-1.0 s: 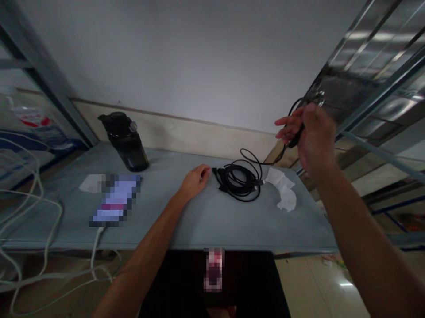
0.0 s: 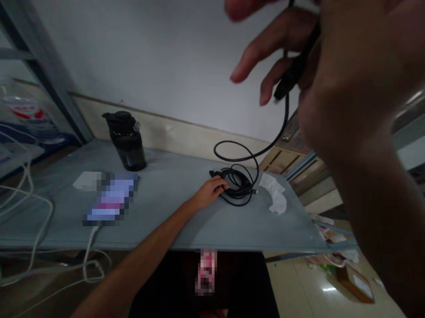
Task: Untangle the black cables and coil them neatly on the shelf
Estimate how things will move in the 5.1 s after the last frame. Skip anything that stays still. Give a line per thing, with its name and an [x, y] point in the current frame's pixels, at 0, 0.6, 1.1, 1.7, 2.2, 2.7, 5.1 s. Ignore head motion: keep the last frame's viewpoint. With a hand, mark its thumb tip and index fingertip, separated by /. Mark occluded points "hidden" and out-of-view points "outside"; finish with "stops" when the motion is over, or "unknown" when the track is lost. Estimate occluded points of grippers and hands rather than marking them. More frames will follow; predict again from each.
black cable: hidden [229, 181] [251, 145] [289, 92] [310, 89] [400, 37] [182, 237]
left hand: [226, 187]/[230, 186] [213, 172]/[215, 165] [222, 183]/[223, 174] [237, 200]/[245, 187] [245, 202]/[253, 196] [241, 197]/[245, 197] unknown

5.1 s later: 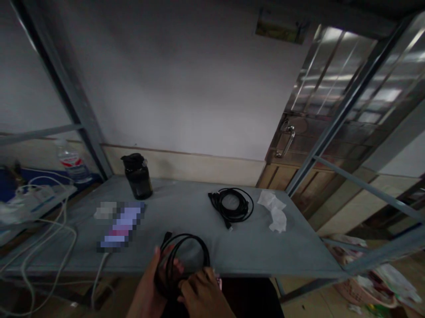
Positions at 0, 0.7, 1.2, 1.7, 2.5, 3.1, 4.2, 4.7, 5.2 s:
black cable: [183, 262] [178, 211] [182, 209] [175, 211] stops
black cable: [233, 204] [233, 204] [233, 204] [235, 207] [248, 188] [260, 170] [279, 151] [275, 166] [277, 185]
right hand: [173, 301]/[180, 290] [229, 219]/[229, 210] [237, 221]/[230, 211] [225, 220]/[231, 216] unknown

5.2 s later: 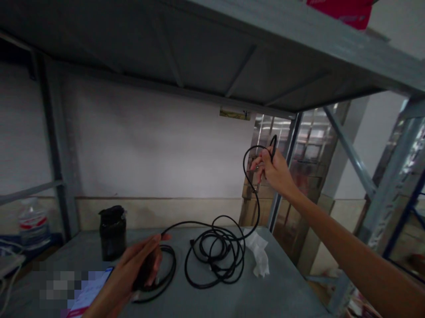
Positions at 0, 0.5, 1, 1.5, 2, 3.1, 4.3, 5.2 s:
black cable: [247, 225] [243, 224] [246, 223] [245, 219] [251, 222] [239, 216] [250, 224] [234, 218]
left hand: [161, 236]/[161, 256] [181, 215]/[181, 220] [197, 237]/[194, 243] [233, 239]/[223, 237] [232, 234]/[231, 236] [189, 184]/[187, 184] [193, 213]/[191, 208] [229, 198]/[234, 195]
right hand: [261, 149]/[262, 156] [269, 158]/[267, 165] [257, 162]/[257, 168] [234, 171]/[234, 177] [252, 176]/[251, 181] [298, 160]/[294, 167] [295, 140]/[290, 152] [227, 195]/[232, 201]

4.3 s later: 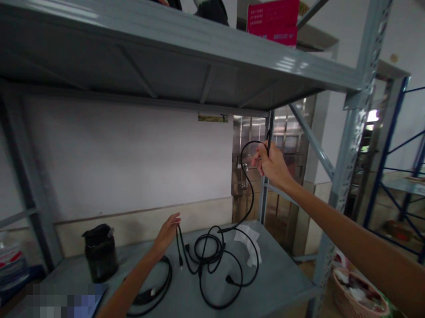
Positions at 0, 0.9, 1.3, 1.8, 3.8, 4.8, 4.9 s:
black cable: [236, 221] [221, 217] [221, 210] [223, 206] [241, 182] [211, 221] [203, 231]
left hand: [182, 219]/[180, 215] [214, 199]/[219, 196] [209, 197]/[212, 186] [215, 207]/[216, 190] [229, 251]/[228, 251] [77, 241]/[105, 246] [51, 250]/[87, 250]
right hand: [258, 141]/[258, 150] [210, 197]/[216, 202] [215, 191]/[214, 195] [210, 187]/[215, 194] [257, 175]/[262, 179] [276, 182]/[269, 191] [284, 181]/[277, 188]

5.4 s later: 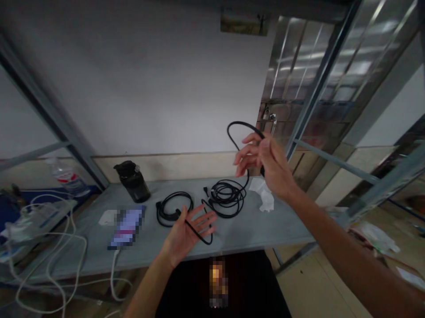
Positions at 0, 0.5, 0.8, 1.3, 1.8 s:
black cable: [236, 185] [197, 234] [194, 237] [180, 225] [177, 210]
left hand: [188, 206]/[204, 205] [181, 234]/[189, 230] [174, 239]/[183, 239] [173, 218]/[167, 218] [168, 206]/[162, 199]
right hand: [265, 139]/[246, 145] [200, 248]/[196, 244] [192, 268]/[187, 257] [187, 250]/[189, 240] [181, 219]/[186, 213]

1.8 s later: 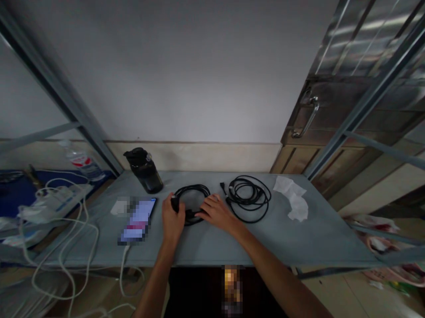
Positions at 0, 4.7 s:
left hand: [181, 201]/[175, 192] [253, 216]/[255, 216]
right hand: [196, 217]/[201, 210] [243, 294]/[236, 295]

